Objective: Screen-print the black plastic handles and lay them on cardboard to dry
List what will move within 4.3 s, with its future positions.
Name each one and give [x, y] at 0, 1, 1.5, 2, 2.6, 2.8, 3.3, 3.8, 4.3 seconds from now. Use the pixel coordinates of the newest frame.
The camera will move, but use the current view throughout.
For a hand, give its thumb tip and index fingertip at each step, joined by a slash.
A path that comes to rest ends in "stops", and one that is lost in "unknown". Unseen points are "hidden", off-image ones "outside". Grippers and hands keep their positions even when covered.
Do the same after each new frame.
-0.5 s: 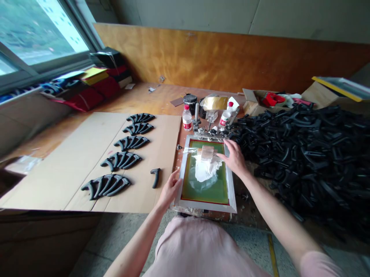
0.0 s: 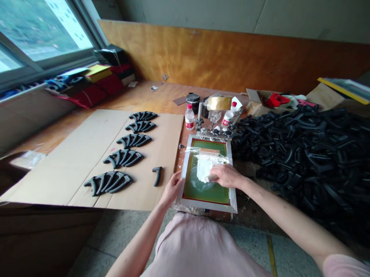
yellow-edged screen printing frame: [208, 174] [232, 127] [235, 129] [235, 129] [211, 174] [208, 173] [208, 174] [211, 174] [232, 129]
small wooden squeegee: [214, 176] hidden hidden hidden [214, 148] [214, 148] [214, 175] [217, 147] hidden
black plastic handle: hidden [209, 171] [170, 170] [154, 176] stops
black plastic handle: hidden hidden hidden [229, 167] hidden hidden hidden hidden [210, 172]
left hand: [184, 178]/[182, 173] [173, 123]/[184, 122] [175, 173]/[176, 180] [164, 165]/[160, 169] [178, 164]/[183, 163] [184, 176]/[181, 169] [184, 177]/[182, 171] [182, 171]/[181, 164] [182, 136]/[188, 136]
right hand: [214, 178]/[212, 179] [216, 171]/[221, 171] [227, 176]/[225, 173] [231, 171]/[229, 167] unknown

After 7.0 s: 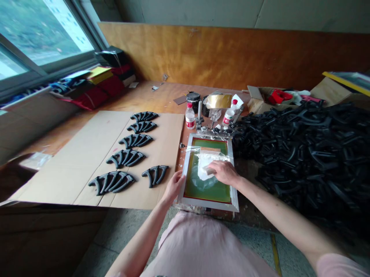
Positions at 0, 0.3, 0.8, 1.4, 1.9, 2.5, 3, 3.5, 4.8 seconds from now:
yellow-edged screen printing frame: [209, 172] [209, 172] [230, 133] [237, 126] [237, 126] [237, 126] [213, 170] [208, 172] [222, 156]
small wooden squeegee: [212, 169] [211, 165] [215, 116] [215, 116] [215, 116] [215, 116] [215, 116] [209, 154] [216, 127]
black plastic handle: hidden hidden [211, 171] [184, 176] [142, 180] [143, 179] stops
black plastic handle: hidden hidden hidden hidden [256, 172] [206, 171] hidden hidden hidden
left hand: [185, 176]/[185, 172] [185, 175]/[184, 171] [175, 126]/[185, 126] [188, 179]/[191, 184] [150, 179]/[149, 188] [167, 137]/[171, 137] [176, 163]/[184, 164] [185, 177]/[183, 170] [172, 145]/[184, 146]
right hand: [215, 175]/[210, 175] [209, 170]/[204, 164] [220, 166]/[224, 167] [210, 184]/[208, 182] [257, 178]/[253, 172] [209, 173]/[204, 168] [242, 162]/[238, 161] [211, 160]/[210, 157] [240, 141]/[239, 141]

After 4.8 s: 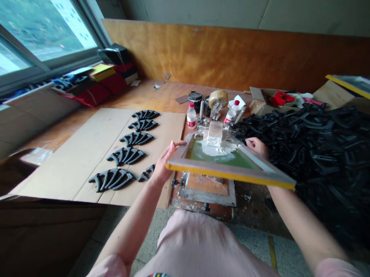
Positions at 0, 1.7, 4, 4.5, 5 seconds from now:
yellow-edged screen printing frame: [223, 156] [240, 127] [240, 127] [213, 172] [209, 172]
small wooden squeegee: [216, 131] [216, 131] [216, 131] [216, 131] [210, 174]
black plastic handle: hidden [168, 168] [176, 116] stops
black plastic handle: hidden [162, 169] [172, 116] stops
black plastic handle: [151, 170] [154, 171] [167, 117] stops
black plastic handle: [144, 176] [146, 176] [163, 117] stops
black plastic handle: hidden [140, 184] [159, 118] stops
left hand: [173, 144]/[185, 145] [168, 173]/[159, 171] [180, 114]/[184, 114] [185, 162]/[186, 159] [186, 172]/[183, 166]

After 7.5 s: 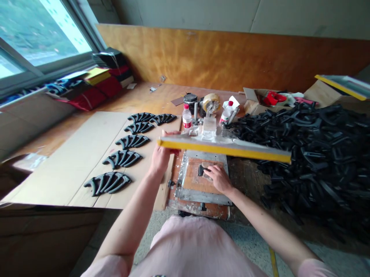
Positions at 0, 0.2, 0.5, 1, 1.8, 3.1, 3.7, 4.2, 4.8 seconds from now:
yellow-edged screen printing frame: [217, 145] [207, 171] [204, 171] [205, 171] [225, 124] [218, 126] [223, 126] [208, 168] [205, 172]
small wooden squeegee: [209, 125] [209, 125] [204, 154] [204, 171] hidden hidden hidden [208, 142] [206, 175]
black plastic handle: [203, 171] hidden hidden hidden [205, 171] hidden hidden [150, 170] [150, 170]
left hand: [166, 134]/[179, 138] [175, 167]/[179, 165] [181, 175]/[180, 169] [181, 175]/[180, 171] [169, 123]/[179, 124] unknown
right hand: [214, 171]/[210, 168] [235, 153]/[231, 150] [206, 160]/[206, 154] [210, 175]/[206, 175] [215, 168]/[220, 169] [211, 173]/[209, 172] [205, 171]/[201, 168] [232, 160]/[228, 158] [211, 175]/[206, 175]

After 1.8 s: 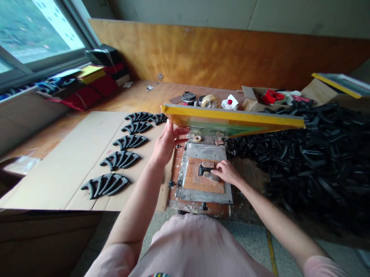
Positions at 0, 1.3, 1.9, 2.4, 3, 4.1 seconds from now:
yellow-edged screen printing frame: [225, 123] [218, 125] [224, 125] [208, 168] [205, 171] [222, 139]
small wooden squeegee: hidden hidden hidden [208, 141] [207, 174] [209, 123]
black plastic handle: [206, 170] hidden hidden [152, 172] stops
black plastic handle: hidden [209, 174] [204, 170] hidden hidden [147, 178]
right hand: [216, 167]/[221, 168] [212, 173]/[210, 171] [206, 170]/[202, 168] [233, 159]/[229, 157] [212, 174]/[207, 175] unknown

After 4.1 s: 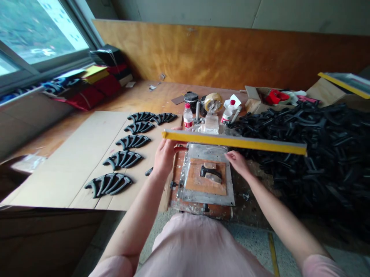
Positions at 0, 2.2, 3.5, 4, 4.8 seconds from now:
yellow-edged screen printing frame: [224, 140] [211, 173] [209, 172] [231, 126] [231, 126]
small wooden squeegee: [212, 124] [212, 124] [209, 148] [210, 132] [211, 116]
black plastic handle: hidden hidden hidden [209, 171] [175, 179]
left hand: [172, 132]/[181, 133] [179, 168]/[181, 165] [181, 171]/[181, 164] [183, 142]/[188, 143] unknown

